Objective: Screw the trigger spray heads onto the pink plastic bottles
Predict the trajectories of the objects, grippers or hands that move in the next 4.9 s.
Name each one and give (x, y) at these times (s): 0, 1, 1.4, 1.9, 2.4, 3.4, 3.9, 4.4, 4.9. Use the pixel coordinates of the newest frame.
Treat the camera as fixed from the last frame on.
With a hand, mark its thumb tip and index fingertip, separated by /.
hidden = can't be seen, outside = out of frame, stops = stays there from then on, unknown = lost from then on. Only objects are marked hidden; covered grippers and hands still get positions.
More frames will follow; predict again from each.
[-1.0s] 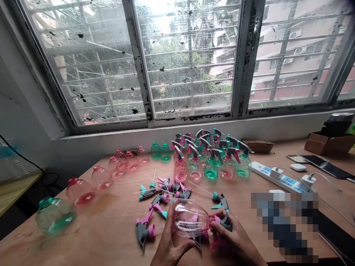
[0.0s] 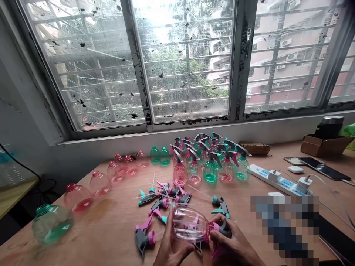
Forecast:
left hand: (190, 245)/(174, 207) (188, 241)/(172, 206) (187, 239)/(171, 206) (190, 242)/(175, 207) (189, 243)/(175, 207) (188, 240)/(174, 203) (185, 236)/(174, 203) (190, 240)/(173, 204) (189, 239)/(173, 206)

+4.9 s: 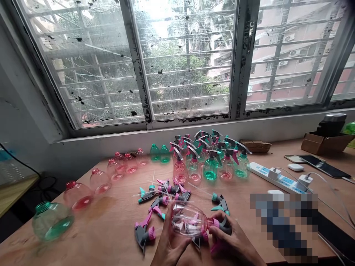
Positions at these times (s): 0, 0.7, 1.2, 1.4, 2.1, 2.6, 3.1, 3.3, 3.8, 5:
left hand: (188, 236)/(173, 203) (185, 236)/(173, 204) (185, 237)/(170, 204) (186, 238)/(174, 204) (188, 237)/(174, 203) (187, 237)/(173, 204) (188, 240)/(173, 204) (188, 241)/(172, 203) (187, 240)/(171, 203) (188, 248)/(174, 204)

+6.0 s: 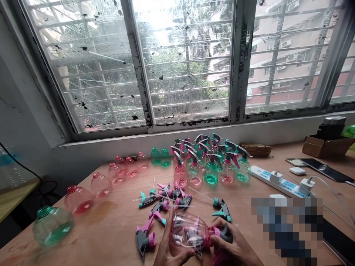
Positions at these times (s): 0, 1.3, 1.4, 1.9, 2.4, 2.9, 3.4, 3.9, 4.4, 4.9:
left hand: (189, 249)/(174, 208) (189, 244)/(173, 207) (188, 245)/(172, 207) (187, 243)/(175, 208) (185, 242)/(177, 211) (184, 242)/(174, 209) (185, 242)/(174, 208) stops

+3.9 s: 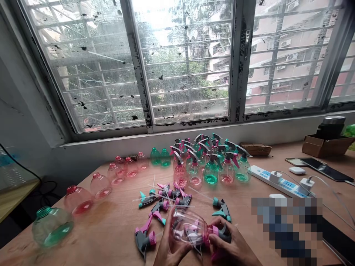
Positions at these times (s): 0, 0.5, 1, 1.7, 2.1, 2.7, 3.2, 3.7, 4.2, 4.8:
left hand: (187, 244)/(174, 207) (187, 243)/(174, 208) (186, 244)/(173, 209) (191, 250)/(174, 206) (188, 253)/(172, 207) (188, 246)/(173, 207) (188, 247)/(174, 207) (189, 247)/(174, 207) (190, 248)/(177, 209) (190, 245)/(177, 206)

